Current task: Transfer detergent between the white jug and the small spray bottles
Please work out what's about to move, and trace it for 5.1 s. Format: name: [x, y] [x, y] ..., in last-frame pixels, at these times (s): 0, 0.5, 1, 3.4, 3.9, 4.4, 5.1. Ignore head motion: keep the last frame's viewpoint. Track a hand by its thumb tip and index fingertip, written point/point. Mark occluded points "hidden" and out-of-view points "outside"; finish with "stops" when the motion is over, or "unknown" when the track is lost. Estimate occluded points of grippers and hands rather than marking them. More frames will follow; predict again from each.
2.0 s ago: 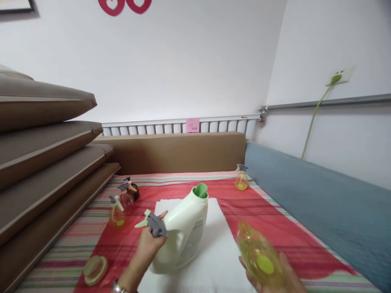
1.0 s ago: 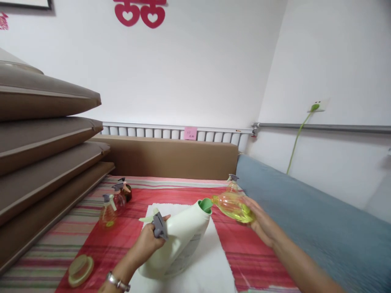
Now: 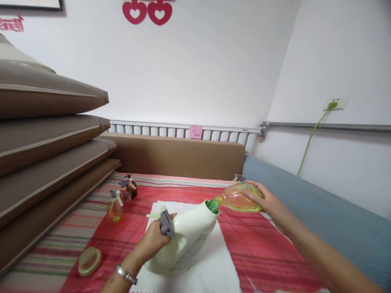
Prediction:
white detergent jug: [185, 238] [185, 238] [183, 239] [181, 203] stops
smooth yellow spray bottle: [241, 198] [234, 191] [217, 192] hidden [181, 286] [176, 278] [181, 280]
gray and pale green trigger spray head: [164, 221] [164, 222] [164, 223] [138, 206] [103, 231] [134, 245] [135, 250]
left hand: [171, 237]/[177, 216] [172, 237]/[177, 216] [169, 240]/[176, 216] [151, 202]/[151, 195] [116, 218]/[122, 206] [143, 237]/[155, 223] [145, 239]/[158, 226]
right hand: [244, 188]/[244, 182] [231, 189]/[231, 172] [217, 204]/[206, 183] unknown

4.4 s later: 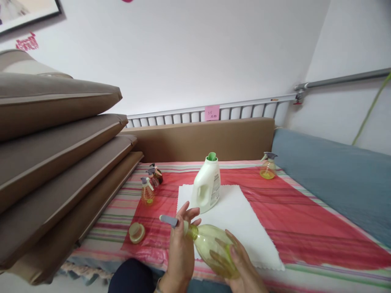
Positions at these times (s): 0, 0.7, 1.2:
left hand: [178, 215]/[187, 203] [182, 216]/[190, 205] [187, 213]/[199, 213]
right hand: [231, 239]/[228, 230] [236, 245]/[234, 235] [239, 247]/[237, 233]

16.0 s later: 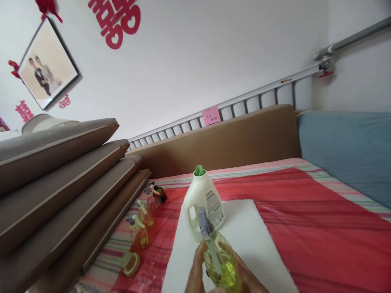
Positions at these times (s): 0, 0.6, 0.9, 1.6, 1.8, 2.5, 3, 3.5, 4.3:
ribbed yellow spray bottle: [222, 263] [214, 268] [215, 269] [214, 270] [213, 272] [215, 268] [214, 273] [212, 272] [216, 266]
slim gray trigger spray head: [206, 225] [184, 238] [189, 228] [185, 227] [183, 229] [186, 227] [182, 231] [155, 245] [137, 225]
left hand: [213, 277]/[204, 237] [190, 243]/[191, 233] [194, 240]/[194, 227] [193, 241]/[194, 229] [194, 241]/[192, 228] [192, 240]/[191, 225] [193, 241]/[195, 228] [177, 236]/[174, 235] [144, 214]/[155, 214]
right hand: [233, 260]/[216, 243] [219, 268]/[221, 251] [221, 266]/[218, 252] [220, 264]/[217, 254] [219, 265]/[217, 254] [222, 262]/[219, 252] [220, 267]/[215, 255] [220, 267]/[216, 256] [226, 261]/[221, 251]

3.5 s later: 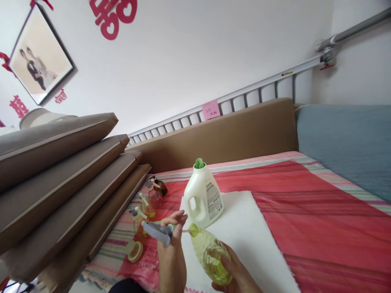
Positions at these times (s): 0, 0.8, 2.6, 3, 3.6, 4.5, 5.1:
white detergent jug: [203, 196] [203, 196] [180, 229] [186, 234] [197, 229] [198, 232] [198, 233]
ribbed yellow spray bottle: [211, 256] [215, 251] hidden [296, 242] [274, 207] [267, 197] [249, 190]
slim gray trigger spray head: [159, 232] [140, 214] [147, 225] [156, 220] [173, 209] [176, 211] [176, 212]
left hand: [179, 223]/[176, 223] [147, 204]/[157, 204] [167, 221]/[167, 210] [170, 223]/[174, 216] [185, 214]/[188, 210] [187, 217]/[190, 212] [187, 218]/[190, 212]
right hand: [219, 251]/[216, 242] [225, 246]/[220, 238] unknown

